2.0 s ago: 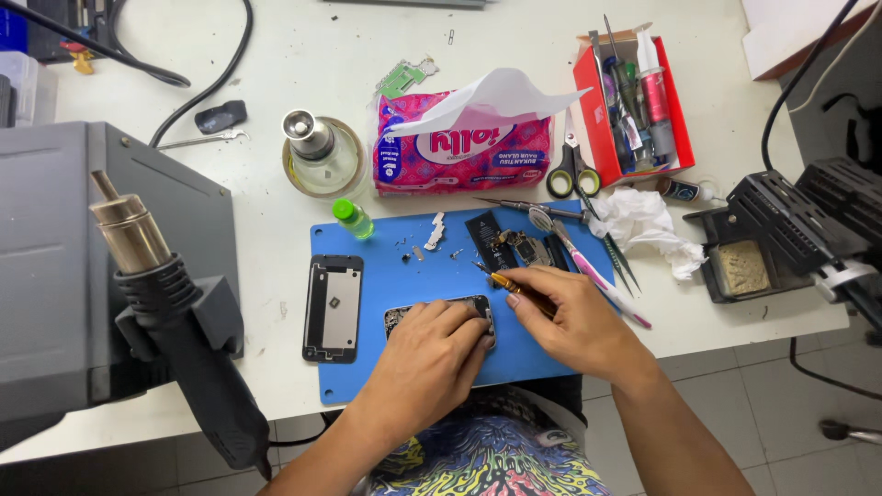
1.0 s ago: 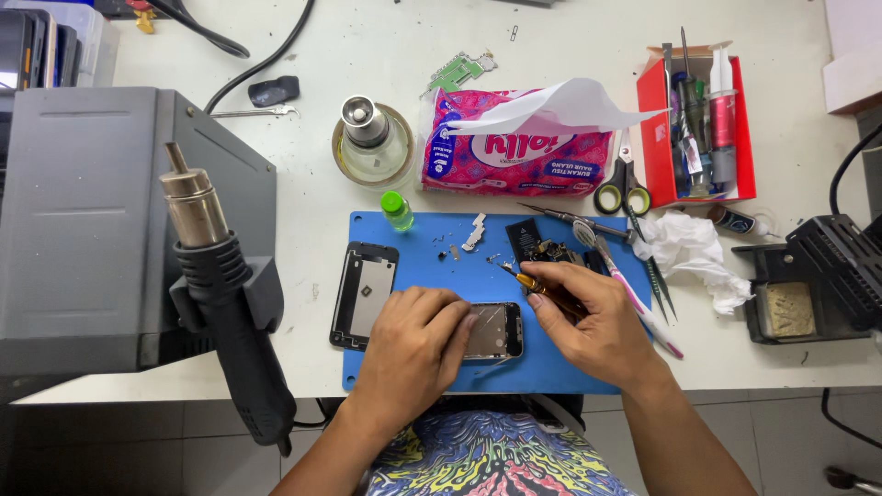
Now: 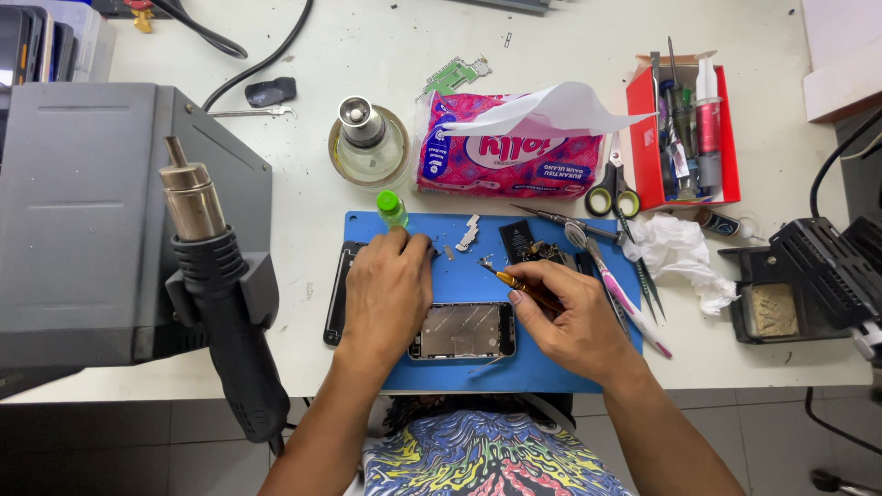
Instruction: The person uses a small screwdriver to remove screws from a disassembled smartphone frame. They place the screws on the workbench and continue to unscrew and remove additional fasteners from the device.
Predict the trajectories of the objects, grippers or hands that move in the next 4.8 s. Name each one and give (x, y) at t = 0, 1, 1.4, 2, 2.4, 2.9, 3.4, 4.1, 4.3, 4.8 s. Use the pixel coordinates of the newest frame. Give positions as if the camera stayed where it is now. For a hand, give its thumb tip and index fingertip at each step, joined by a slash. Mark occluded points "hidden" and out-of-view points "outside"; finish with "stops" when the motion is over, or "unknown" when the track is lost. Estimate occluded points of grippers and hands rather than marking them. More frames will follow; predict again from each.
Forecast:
small yellow screwdriver: (522, 287) (512, 283) (502, 279) (505, 282) (508, 285) (526, 298) stops
left hand: (424, 253)/(426, 246) (436, 263)/(438, 261) (472, 270)/(475, 269) (475, 271)/(483, 274) (475, 270)/(476, 281) (456, 266)/(467, 288) stops
right hand: (513, 288)/(504, 276) (512, 281)/(502, 277) (515, 277)/(504, 276) (517, 280)/(504, 280) (518, 283)/(503, 280) (524, 301)/(523, 295) (517, 302)/(515, 293) stops

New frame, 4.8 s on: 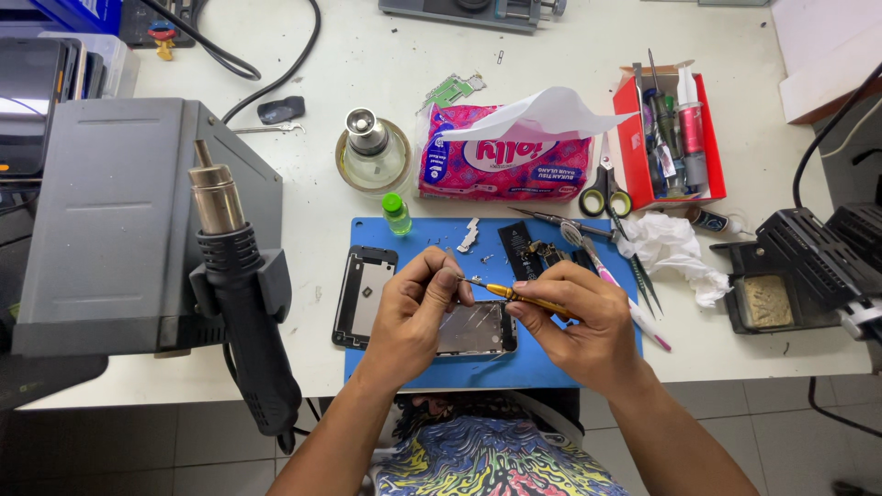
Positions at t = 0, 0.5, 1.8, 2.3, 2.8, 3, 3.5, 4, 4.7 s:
small yellow screwdriver: (521, 296) (523, 296) (543, 300) (537, 301) hidden hidden hidden hidden hidden
left hand: (453, 267)/(468, 283) (452, 265)/(466, 279) (507, 345)/(507, 321) (509, 345)/(507, 320) (509, 345)/(505, 322) stops
right hand: (510, 298)/(508, 288) (510, 299)/(510, 287) (555, 301)/(561, 309) (551, 303)/(556, 308) (537, 307)/(549, 324) (538, 308)/(535, 317) (515, 294)/(537, 304) (512, 291)/(533, 301) (513, 296)/(482, 283)

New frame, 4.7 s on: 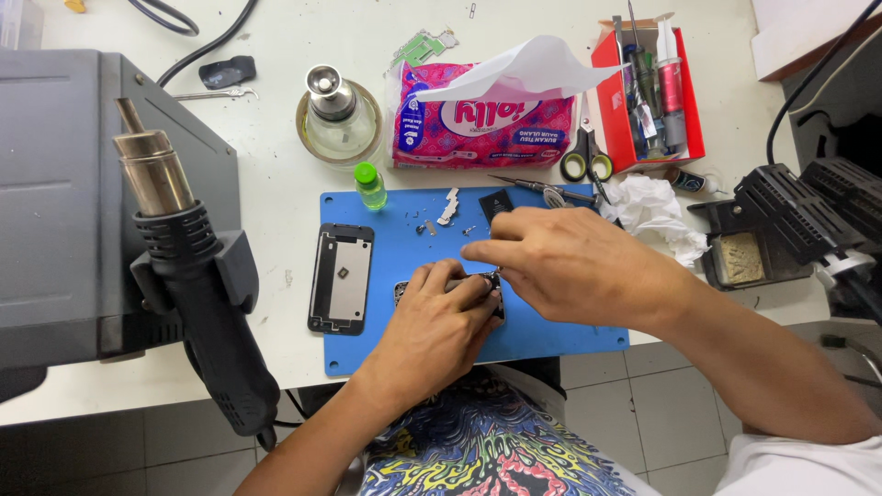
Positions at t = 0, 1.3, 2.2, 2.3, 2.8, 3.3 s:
left hand: (499, 318)/(492, 300) (504, 326)/(495, 306) (491, 343)/(490, 311) (494, 344)/(491, 313) (504, 349)/(486, 318) (504, 335)/(484, 315)
right hand: (503, 268)/(470, 256) (533, 255)/(518, 208) (539, 252)/(530, 221) (531, 251)/(526, 223) (522, 254)/(522, 220) (543, 236)/(537, 214)

